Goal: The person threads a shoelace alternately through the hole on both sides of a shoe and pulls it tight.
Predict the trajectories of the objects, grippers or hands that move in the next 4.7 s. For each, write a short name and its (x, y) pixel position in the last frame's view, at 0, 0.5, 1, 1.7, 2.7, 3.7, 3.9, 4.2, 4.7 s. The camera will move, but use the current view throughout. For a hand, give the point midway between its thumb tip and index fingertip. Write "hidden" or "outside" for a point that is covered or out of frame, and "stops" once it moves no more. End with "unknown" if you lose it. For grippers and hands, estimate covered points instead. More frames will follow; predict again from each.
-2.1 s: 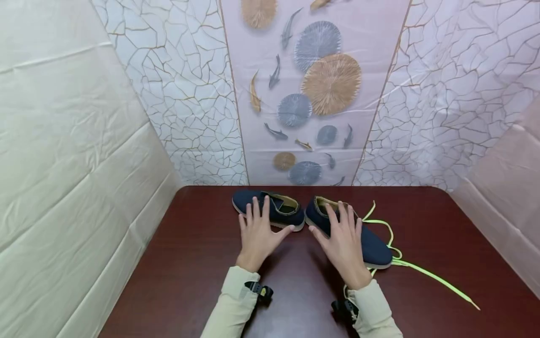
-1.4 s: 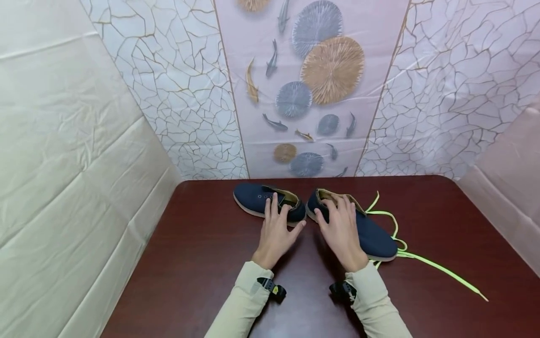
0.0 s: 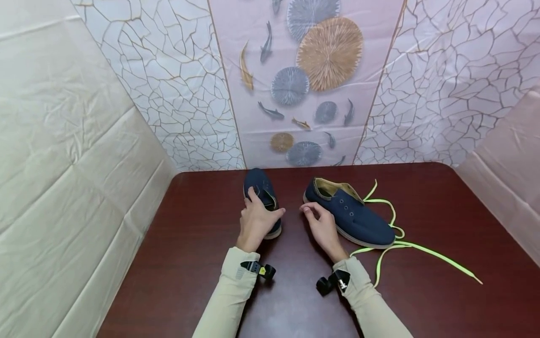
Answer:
navy blue shoe: (262, 200) (261, 206) (266, 220) (272, 222) (278, 224) stops
neon yellow shoelace: (402, 244) (402, 244) (402, 244) (402, 244) (402, 244) (402, 244) (400, 244) (398, 245) (386, 258)
left hand: (273, 196) (256, 206) (253, 219) (258, 214) (250, 205) stops
right hand: (307, 206) (307, 207) (313, 199) (307, 206) (341, 198) (431, 241) (429, 244) (435, 245) (436, 246)

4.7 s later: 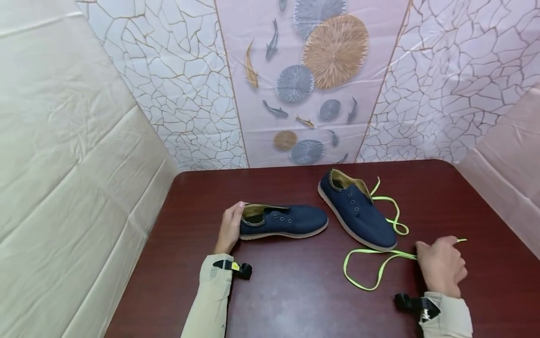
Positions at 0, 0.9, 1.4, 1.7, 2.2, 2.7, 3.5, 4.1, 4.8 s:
neon yellow shoelace: (391, 254) (389, 258) (368, 250) (346, 251) (335, 278) (373, 268) (339, 272) stops
left hand: (254, 204) (253, 203) (253, 203) (253, 203) (252, 203) (253, 204) (252, 199) (276, 203) (287, 216)
right hand: (440, 242) (443, 245) (414, 225) (407, 214) (355, 214) (298, 234) stops

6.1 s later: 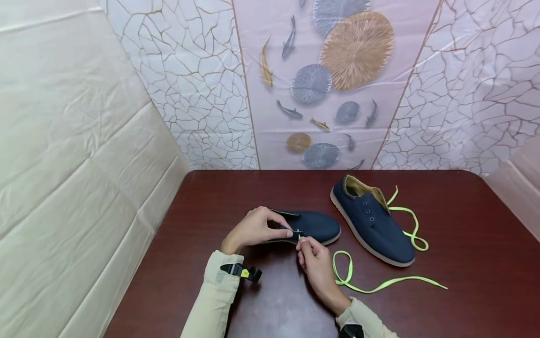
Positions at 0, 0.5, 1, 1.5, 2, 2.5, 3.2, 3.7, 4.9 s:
navy blue shoe: (295, 226) (295, 226) (295, 226) (295, 225) (291, 229) (291, 235) (292, 235) (292, 237) (291, 240)
neon yellow shoelace: (350, 284) (350, 283) (350, 284) (351, 284) (349, 266) (347, 263) (314, 260) (315, 262) (319, 269)
left hand: (297, 232) (293, 231) (302, 231) (303, 227) (304, 217) (304, 205) (298, 212) (299, 221) (298, 214)
right hand: (303, 242) (301, 240) (301, 241) (309, 235) (305, 225) (302, 224) (307, 223) (308, 226) (305, 233)

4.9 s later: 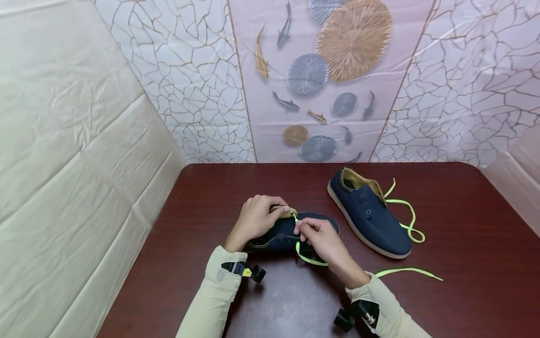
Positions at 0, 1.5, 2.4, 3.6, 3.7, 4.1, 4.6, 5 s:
navy blue shoe: (288, 234) (284, 236) (283, 236) (283, 237) (283, 237) (283, 237) (290, 250) (293, 251)
neon yellow shoelace: (316, 263) (310, 258) (318, 260) (317, 255) (317, 255) (318, 254) (316, 275) (313, 271)
left hand: (294, 208) (289, 209) (291, 208) (296, 192) (298, 194) (291, 198) (290, 224) (293, 223)
right hand: (301, 227) (294, 222) (297, 223) (296, 210) (295, 210) (299, 209) (301, 208) (311, 198)

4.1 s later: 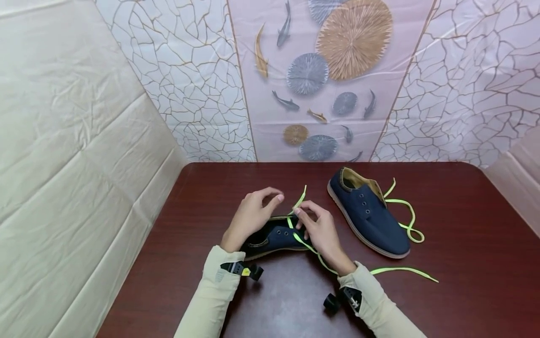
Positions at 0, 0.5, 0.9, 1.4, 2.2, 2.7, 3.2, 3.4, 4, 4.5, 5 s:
navy blue shoe: (283, 237) (289, 249) stops
neon yellow shoelace: (317, 253) (315, 275) (311, 270) (302, 272) (298, 272) (296, 268) stops
left hand: (291, 197) (289, 223) (293, 223) (292, 226) (291, 226) (293, 223) (294, 220) (298, 216) (303, 214) (307, 212) (307, 209)
right hand: (298, 209) (300, 207) (311, 198) (341, 179) (350, 178) (356, 175) (347, 176) (338, 177) (306, 198) (305, 199) (311, 195)

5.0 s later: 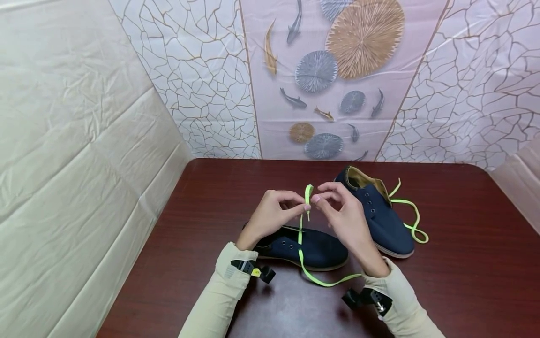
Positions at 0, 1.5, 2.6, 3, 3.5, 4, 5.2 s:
neon yellow shoelace: (303, 265) (302, 263) (302, 261) (302, 259) (300, 239) stops
left hand: (314, 207) (310, 206) (296, 226) (293, 236) (289, 241) (291, 243) (296, 246)
right hand: (319, 193) (309, 211) (313, 243) (312, 248) (302, 251) (299, 252) (298, 259)

